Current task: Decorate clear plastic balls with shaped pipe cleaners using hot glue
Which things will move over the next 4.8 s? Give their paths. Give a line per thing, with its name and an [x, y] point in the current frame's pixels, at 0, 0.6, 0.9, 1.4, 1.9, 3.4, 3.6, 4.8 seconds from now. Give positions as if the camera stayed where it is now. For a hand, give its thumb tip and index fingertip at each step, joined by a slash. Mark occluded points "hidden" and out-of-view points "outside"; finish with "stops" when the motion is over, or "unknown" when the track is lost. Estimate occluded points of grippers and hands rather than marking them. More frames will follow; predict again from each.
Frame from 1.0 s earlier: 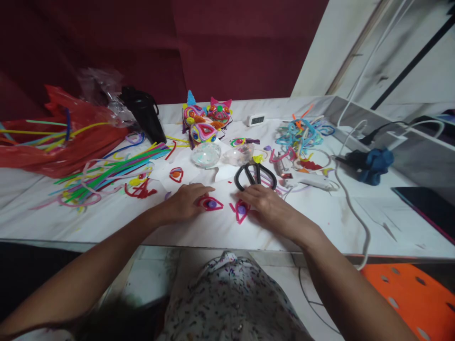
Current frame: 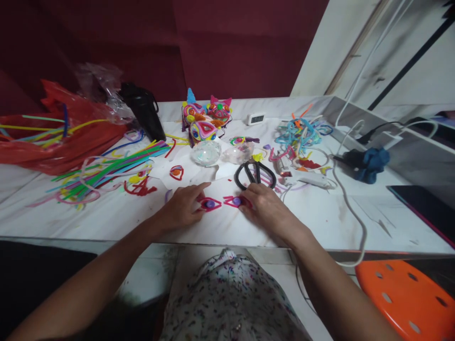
large black-handled scissors: [255, 173] [255, 173] [255, 173] [255, 173] [255, 173] [248, 168] [258, 167] [402, 230]
left hand: [204, 210]/[210, 185] [179, 204]/[181, 199] [167, 202]/[171, 201] [161, 193]/[165, 193] [175, 175]/[174, 166] [221, 178]/[230, 176] [224, 178]/[232, 177] [229, 175]/[234, 176]
right hand: [242, 203]/[240, 203] [230, 189]/[225, 191] [243, 173]/[240, 175] [229, 180]/[229, 184] [253, 171]/[253, 174] [251, 179]/[253, 160] [261, 176]/[263, 165] [416, 247]/[430, 240]

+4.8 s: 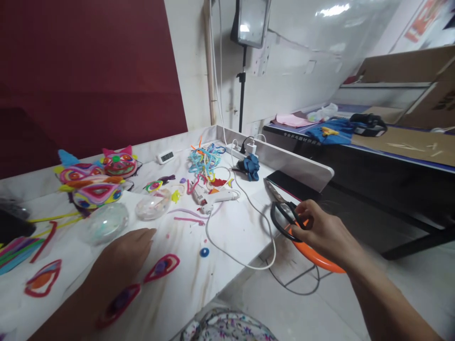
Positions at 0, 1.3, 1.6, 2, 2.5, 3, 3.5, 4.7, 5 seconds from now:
pink teardrop pipe cleaner eye: [162, 268] [162, 268] [162, 268] [162, 268] [162, 268] [162, 268] [154, 286] [154, 233] [154, 233]
large black-handled scissors: [287, 212] [273, 202] [273, 201] [272, 201] [277, 206] stops
folded yellow pipe cleaner: [176, 196] [176, 196] [176, 185] [177, 184] [180, 231] [132, 231] [82, 233] [102, 236] [110, 237]
left hand: [147, 243]/[157, 238] [173, 200]/[178, 195] [176, 182]/[174, 178] [174, 179]/[169, 178] [171, 238]/[166, 229] [121, 238]/[120, 235] [62, 245]/[62, 242] [90, 245]/[88, 241] [95, 248]/[96, 241]
right hand: [294, 225]/[296, 215] [279, 215]/[281, 215] [279, 215]/[281, 216] [282, 211]/[279, 209] [185, 232]/[185, 237] [175, 262]/[172, 252] [154, 295]/[149, 282] [176, 235]/[174, 230] [207, 265]/[205, 269]

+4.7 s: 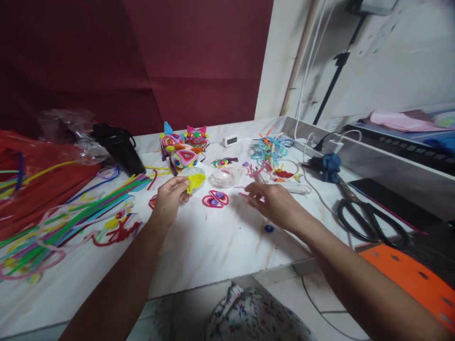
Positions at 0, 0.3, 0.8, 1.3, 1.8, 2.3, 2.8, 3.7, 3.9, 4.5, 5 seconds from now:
folded yellow pipe cleaner: [195, 182] [201, 184] [200, 184] [202, 186] [213, 193] [217, 198] [213, 196] [203, 186] [206, 184] [201, 183] [201, 184]
left hand: [192, 183]/[188, 181] [197, 186]/[194, 183] [195, 185]/[193, 183] [197, 186]/[196, 187] [208, 193]/[207, 195] [215, 196]/[215, 194] [214, 197]/[210, 196] [201, 197]/[202, 192] [203, 197]/[204, 194] [203, 193]/[196, 188] [203, 193]/[201, 194]
right hand: [248, 200]/[244, 195] [270, 234]/[265, 237] [236, 216]/[231, 215] [219, 201]/[222, 200] [219, 188]/[218, 186] [221, 193]/[219, 191] [221, 194]/[218, 197] [203, 194]/[205, 192] [207, 193]/[208, 196] [208, 192]/[207, 197] [201, 190]/[205, 197]

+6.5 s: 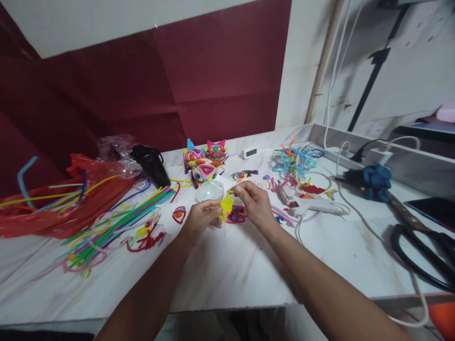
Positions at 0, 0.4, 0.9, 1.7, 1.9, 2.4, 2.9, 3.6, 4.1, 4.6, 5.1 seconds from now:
folded yellow pipe cleaner: [227, 205] [202, 191] [206, 191] [209, 201] [209, 200] [208, 200] [213, 199] [217, 199] [220, 202] [218, 201] [221, 195]
left hand: [224, 209]/[222, 206] [203, 194]/[200, 196] [205, 193]/[204, 195] [209, 195]/[210, 203] [209, 194]/[208, 203] [208, 195]/[209, 203] [212, 197]/[212, 202] [219, 203]/[215, 206] [220, 205]/[219, 210] [219, 203]/[216, 209] [225, 206]/[224, 211]
right hand: [235, 187]/[233, 193] [230, 196]/[229, 203] [219, 204]/[216, 207] [216, 218]/[215, 214] [216, 214]/[215, 213] [212, 222]/[216, 225] [216, 208]/[222, 214] [216, 211]/[221, 211] [220, 215]/[223, 218] [221, 209]/[222, 213] [226, 200]/[224, 205]

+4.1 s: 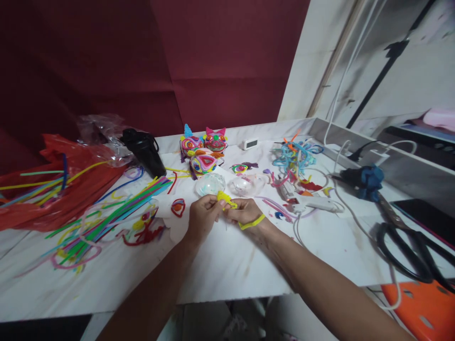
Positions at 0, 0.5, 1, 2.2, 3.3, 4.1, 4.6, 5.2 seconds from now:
folded yellow pipe cleaner: [224, 198] [221, 197] [225, 191] [229, 189] [231, 200] [226, 190] [232, 192] [223, 187]
left hand: [224, 201]/[222, 206] [223, 199]/[220, 205] [231, 203]/[227, 207] [227, 201]/[225, 205] [225, 210]/[225, 212] [222, 201]/[221, 202] [229, 204]/[227, 204] [226, 204]/[222, 196]
right hand: [223, 211]/[226, 214] [225, 206]/[225, 208] [230, 196]/[227, 201] [227, 199]/[228, 201] [223, 203]/[228, 209] [230, 193]/[231, 200] [227, 196]/[232, 203] [220, 214]/[225, 212]

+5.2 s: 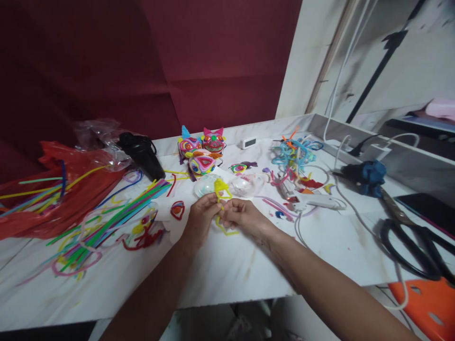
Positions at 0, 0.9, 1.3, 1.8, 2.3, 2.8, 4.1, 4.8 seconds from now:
folded yellow pipe cleaner: [220, 189] [218, 194] [210, 192] [215, 197] [214, 195] [213, 195] [211, 198] [214, 200]
left hand: [224, 205]/[221, 198] [217, 197]/[218, 188] [214, 194]/[211, 204] [220, 203]/[217, 211] [219, 196]/[219, 204] [219, 197]/[218, 205] [222, 201]/[216, 201] [226, 204]/[220, 204]
right hand: [218, 217]/[223, 214] [228, 212]/[228, 215] [225, 209]/[226, 208] [226, 207]/[225, 213] [228, 204]/[227, 210] [225, 202]/[226, 210] [223, 209]/[221, 209] [228, 212]/[226, 216]

